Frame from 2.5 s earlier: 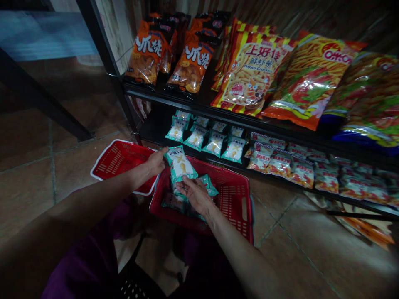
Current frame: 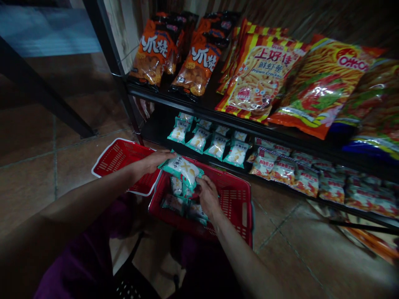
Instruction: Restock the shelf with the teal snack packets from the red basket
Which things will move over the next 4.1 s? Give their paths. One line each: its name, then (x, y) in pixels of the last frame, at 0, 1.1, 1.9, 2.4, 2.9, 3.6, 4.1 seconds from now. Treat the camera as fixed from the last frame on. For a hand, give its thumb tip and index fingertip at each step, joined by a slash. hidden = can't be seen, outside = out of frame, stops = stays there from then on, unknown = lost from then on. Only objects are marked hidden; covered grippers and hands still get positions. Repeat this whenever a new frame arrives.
teal and white snack packet: (183, 169) (186, 167) (180, 170) (180, 165) (187, 162) (186, 160) (189, 162)
left hand: (179, 156)/(177, 155) (172, 152)/(170, 152) (184, 153)/(182, 155) (173, 147)/(175, 147) (179, 146)/(180, 148) (175, 141)/(181, 144) (176, 142)/(178, 147)
right hand: (196, 178)/(200, 184) (193, 177)/(194, 185) (180, 190)/(177, 195) (192, 178)/(195, 173) (196, 178)/(200, 182) (195, 176)/(198, 180) (200, 175)/(203, 179)

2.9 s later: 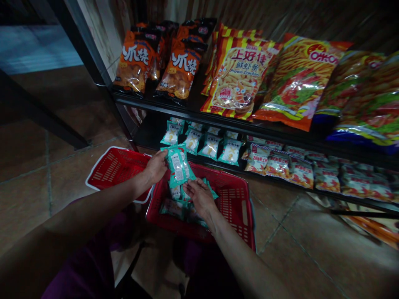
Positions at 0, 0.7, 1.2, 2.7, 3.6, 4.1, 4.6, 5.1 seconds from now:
left hand: (171, 149)/(171, 151) (166, 145)/(172, 147) (167, 146)/(170, 151) (180, 170)/(182, 157) (175, 172)/(171, 150) (179, 164)/(174, 147) (176, 157)/(170, 151) (169, 151)/(166, 156)
right hand: (189, 180)/(194, 184) (188, 178)/(192, 183) (192, 177)/(196, 181) (192, 173)/(194, 176) (191, 176)/(195, 171) (188, 177)/(191, 169) (188, 179)/(187, 172) (186, 182)/(182, 174)

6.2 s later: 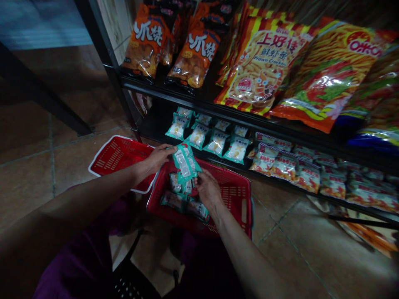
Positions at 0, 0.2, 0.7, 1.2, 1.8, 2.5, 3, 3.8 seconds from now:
teal and white snack packet: (186, 161) (185, 163) (183, 162) (182, 166) (180, 170) (187, 169) (187, 169) (177, 160)
left hand: (177, 149)/(175, 149) (178, 149)/(174, 149) (175, 148)/(172, 149) (177, 151)/(173, 151) (179, 151)/(175, 152) (179, 146)/(173, 157) (177, 154)/(177, 154) (176, 153)/(171, 149)
right hand: (197, 172)/(199, 171) (197, 173)/(202, 162) (198, 173)/(196, 165) (192, 179)/(186, 163) (176, 185)/(185, 163) (194, 172)/(187, 174) (200, 167)/(189, 168) (184, 164)/(180, 163)

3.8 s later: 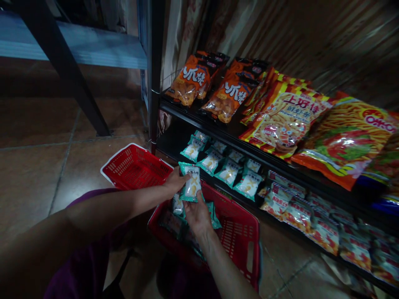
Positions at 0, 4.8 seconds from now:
teal and white snack packet: (191, 182) (196, 146)
left hand: (192, 174)/(187, 169) (194, 150)/(192, 142)

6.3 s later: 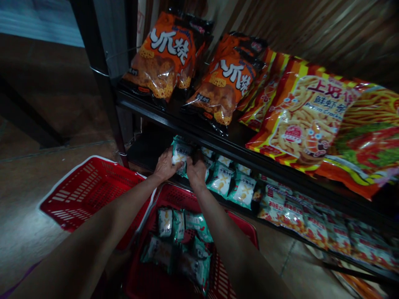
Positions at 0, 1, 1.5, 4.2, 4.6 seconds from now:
teal and white snack packet: hidden hidden hidden (196, 220) (215, 233)
left hand: (182, 162)/(175, 147) (181, 166)/(172, 147) (181, 167)/(171, 147) (187, 237)/(182, 222) (204, 258)/(198, 232)
right hand: (190, 157)/(191, 153) (210, 193)/(213, 184) (208, 200)/(209, 191) unknown

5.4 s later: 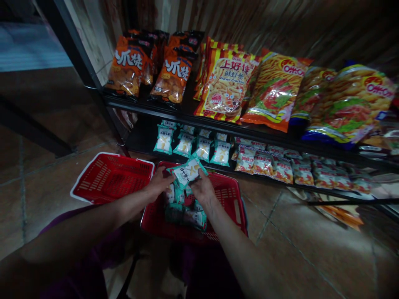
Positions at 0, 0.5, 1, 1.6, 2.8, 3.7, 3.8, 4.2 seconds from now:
teal and white snack packet: (189, 171) (184, 166) (176, 170) (174, 169) (177, 165) (175, 166) stops
left hand: (174, 177)/(169, 169) (175, 171)/(174, 169) (164, 157)/(160, 157) (161, 152)/(160, 153) (174, 161)/(173, 161) (168, 163)/(168, 163) stops
right hand: (198, 168)/(193, 167) (193, 173)/(194, 173) (176, 185)/(186, 187) (173, 186)/(177, 188) (183, 176)/(184, 178) (177, 180)/(181, 185) (178, 180)/(181, 184) (177, 181)/(176, 186)

